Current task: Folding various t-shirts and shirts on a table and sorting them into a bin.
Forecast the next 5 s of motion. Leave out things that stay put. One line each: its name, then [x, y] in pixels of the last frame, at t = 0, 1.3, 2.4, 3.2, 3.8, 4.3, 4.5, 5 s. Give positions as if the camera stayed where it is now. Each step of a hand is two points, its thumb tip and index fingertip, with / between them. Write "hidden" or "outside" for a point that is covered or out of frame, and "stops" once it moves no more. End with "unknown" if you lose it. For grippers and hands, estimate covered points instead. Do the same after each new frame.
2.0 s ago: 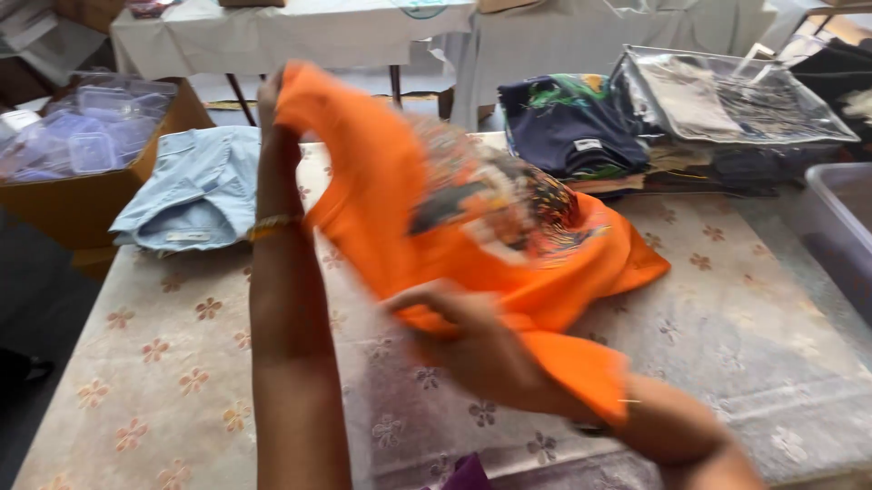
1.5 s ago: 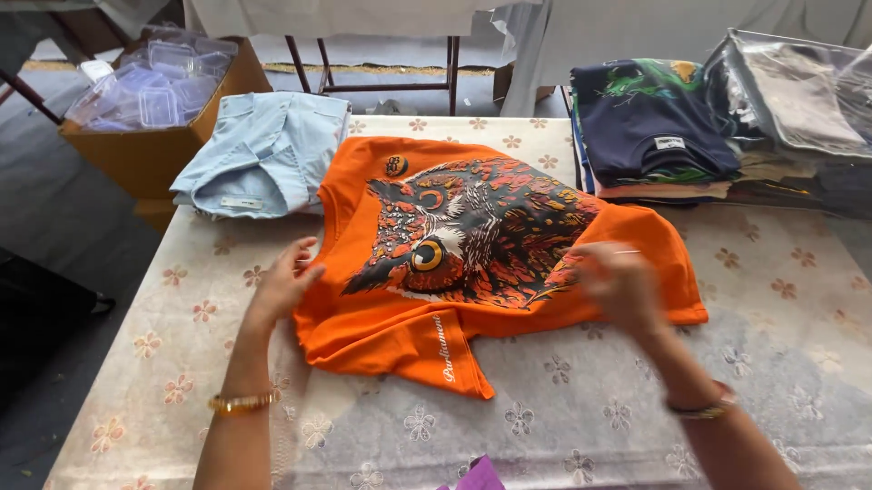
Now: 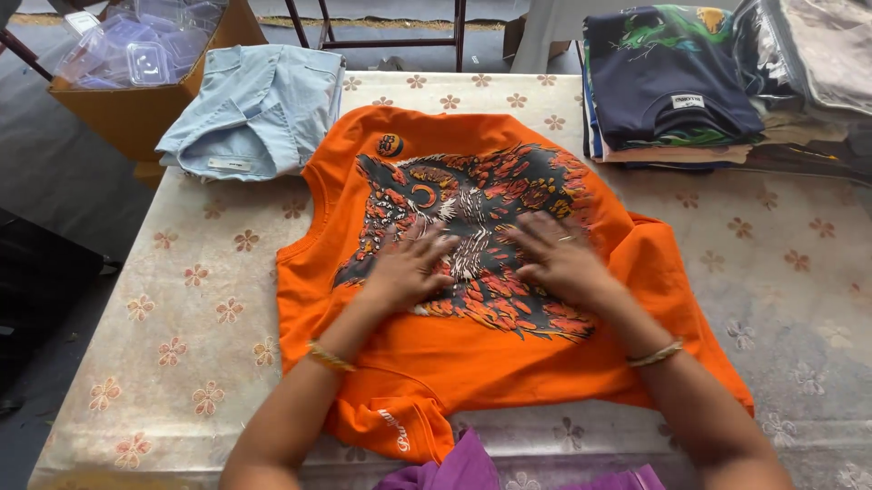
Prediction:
orange owl-print t-shirt: [484, 265] [456, 278] [452, 265] [481, 235] [480, 236] [492, 254] [494, 252] [500, 253]
left hand: [450, 278]/[452, 237] [341, 220]/[330, 204] [343, 221]/[331, 201] [349, 224]/[321, 215] [336, 208]/[311, 200] [337, 230]/[317, 192] [361, 335]/[369, 286] [351, 433]/[363, 413]
right hand: [519, 275]/[513, 231] [531, 251]/[539, 225] [476, 263]/[436, 232] [659, 236]/[679, 212] [671, 293]/[667, 276] [736, 421]/[735, 414] [753, 424]/[746, 404] [709, 406]/[698, 388]

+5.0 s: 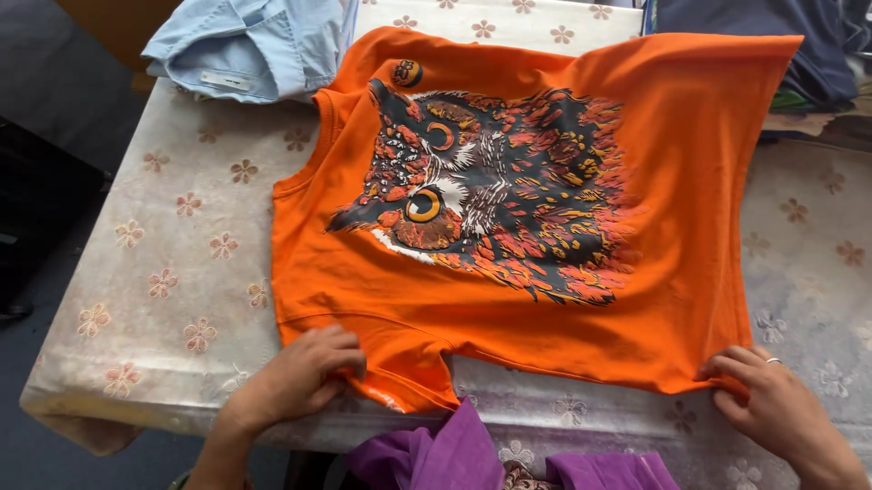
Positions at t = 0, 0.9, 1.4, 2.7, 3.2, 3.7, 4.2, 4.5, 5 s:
orange owl-print t-shirt: [518, 211] [519, 204] [518, 212] [505, 242] [524, 230] [530, 147] [539, 154] [517, 164] [560, 163]
left hand: [346, 383]/[359, 364] [315, 371]/[331, 304] [298, 374]/[314, 362] [415, 86]/[382, 47] [371, 51]/[370, 34] [407, 5]/outside [491, 210]/[506, 161] [367, 213]/[366, 166] [374, 365]/[390, 327]
right hand: [716, 390]/[707, 371] [722, 428]/[732, 354] [748, 407]/[745, 397] [707, 82]/[721, 52] [817, 69]/[817, 66] outside [529, 236]/[520, 193] [687, 253]/[708, 212] [707, 359]/[707, 325]

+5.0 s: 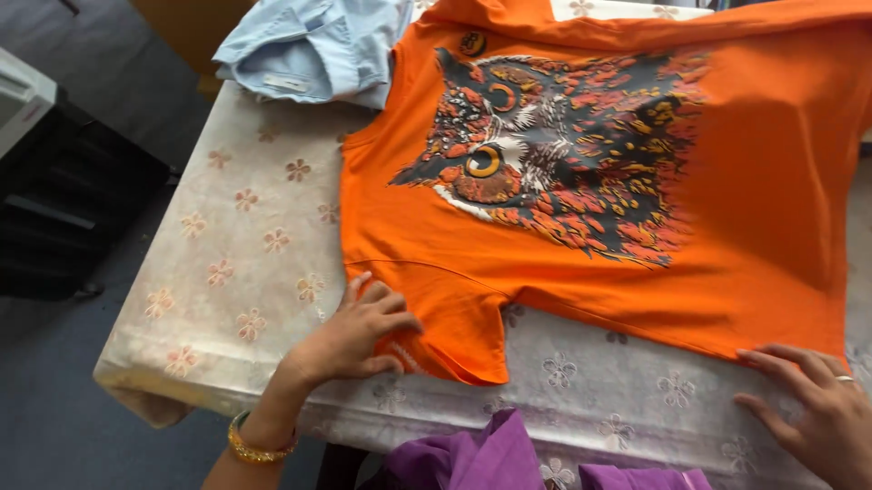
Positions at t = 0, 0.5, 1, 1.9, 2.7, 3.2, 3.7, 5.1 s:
orange owl-print t-shirt: [599, 177] [595, 141] [604, 145] [609, 175] [592, 168] [609, 172] [584, 178] [586, 181]
left hand: [400, 368]/[418, 331] [386, 129]/[389, 108] [377, 219]/[387, 150] [378, 263]/[380, 201] [379, 258]/[375, 197] [381, 253]/[379, 201] [446, 258]/[450, 210] [341, 222]/[331, 190]
right hand: [750, 392]/[751, 355] [829, 215]/[831, 211] [806, 275]/[842, 235] [842, 256]/[866, 236] [470, 157]/[480, 139] [503, 156]/[519, 136] [557, 226]/[562, 179] unknown

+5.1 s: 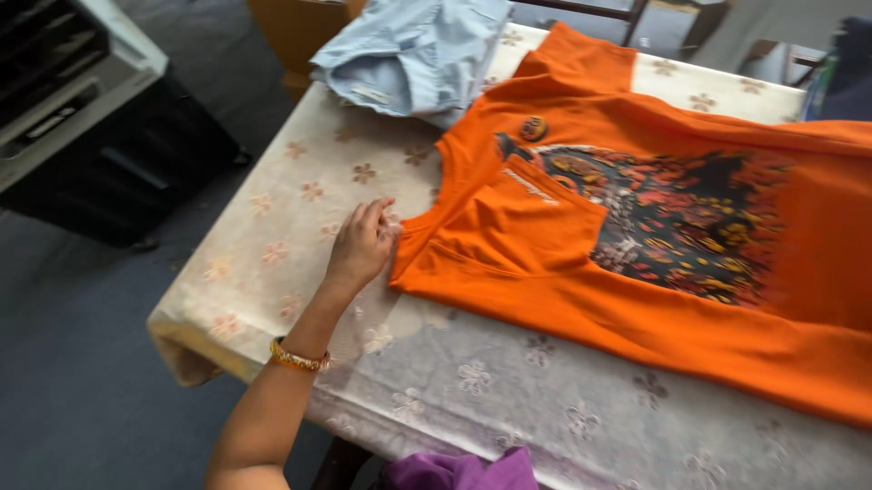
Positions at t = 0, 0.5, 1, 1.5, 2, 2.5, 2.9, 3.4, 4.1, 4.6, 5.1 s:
orange owl-print t-shirt: [647, 225] [633, 218] [630, 268] [610, 262] [618, 261] [589, 270] [601, 273] [605, 276] [610, 271] [596, 265] [572, 244]
left hand: [396, 225]/[392, 194] [404, 218]/[392, 213] [380, 234]/[380, 205] [398, 185]/[398, 174] [421, 163]/[407, 131] [458, 191]/[451, 156] [509, 122]/[502, 97] [533, 110]/[533, 106] [489, 219]/[474, 210] [510, 247]/[531, 214] [505, 248]/[525, 205]

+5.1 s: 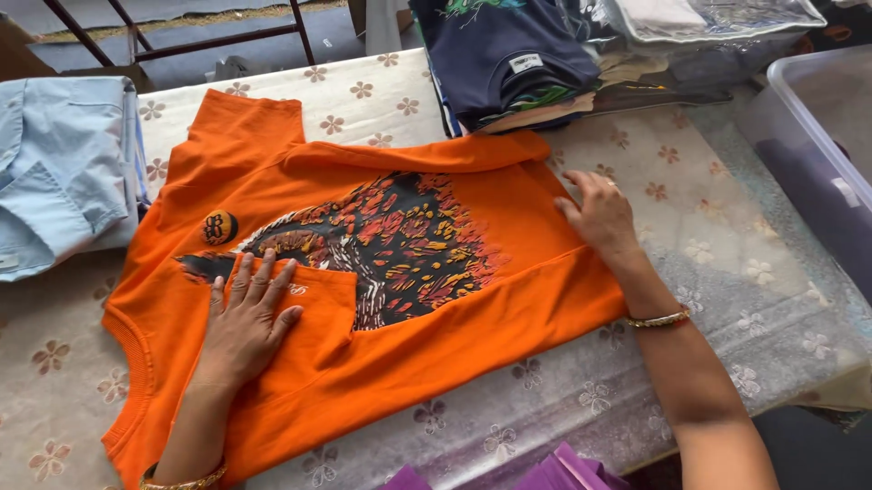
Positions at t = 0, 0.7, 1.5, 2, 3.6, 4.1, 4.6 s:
orange owl-print t-shirt: [354, 265] [378, 258] [404, 275] [384, 273] [424, 307] [439, 286] [437, 286]
left hand: [298, 309]/[290, 260] [476, 282]/[477, 233] [238, 180]/[221, 163] [185, 186]/[169, 177] [191, 432]/[214, 366] [182, 298]/[159, 278] [186, 259]/[172, 249]
right hand: [557, 200]/[566, 174] [568, 155]/[580, 131] [532, 182]/[531, 150] [562, 147]/[557, 143] [582, 225]/[585, 211] [562, 185]/[564, 151] [583, 184]/[589, 155]

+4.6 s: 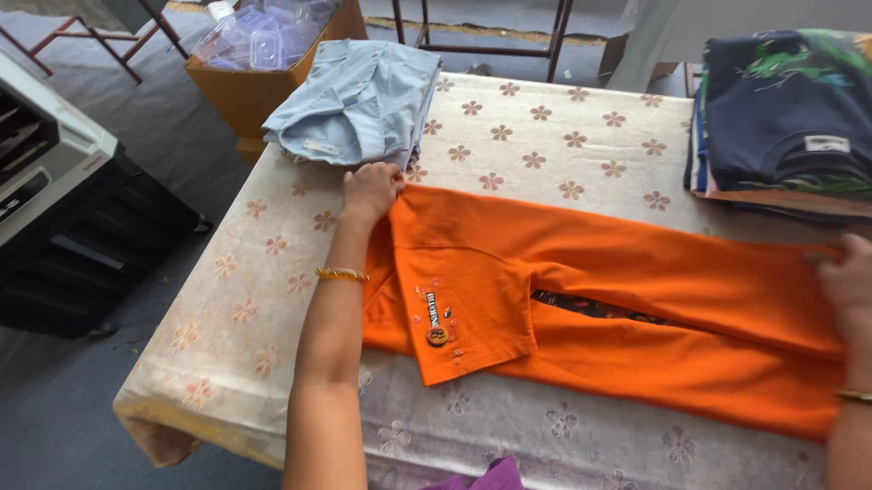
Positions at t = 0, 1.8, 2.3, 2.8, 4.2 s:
left hand: [408, 186]/[400, 176] [401, 236]/[399, 211] [413, 255]/[424, 221] [411, 252]/[412, 226] [423, 330]/[460, 314]

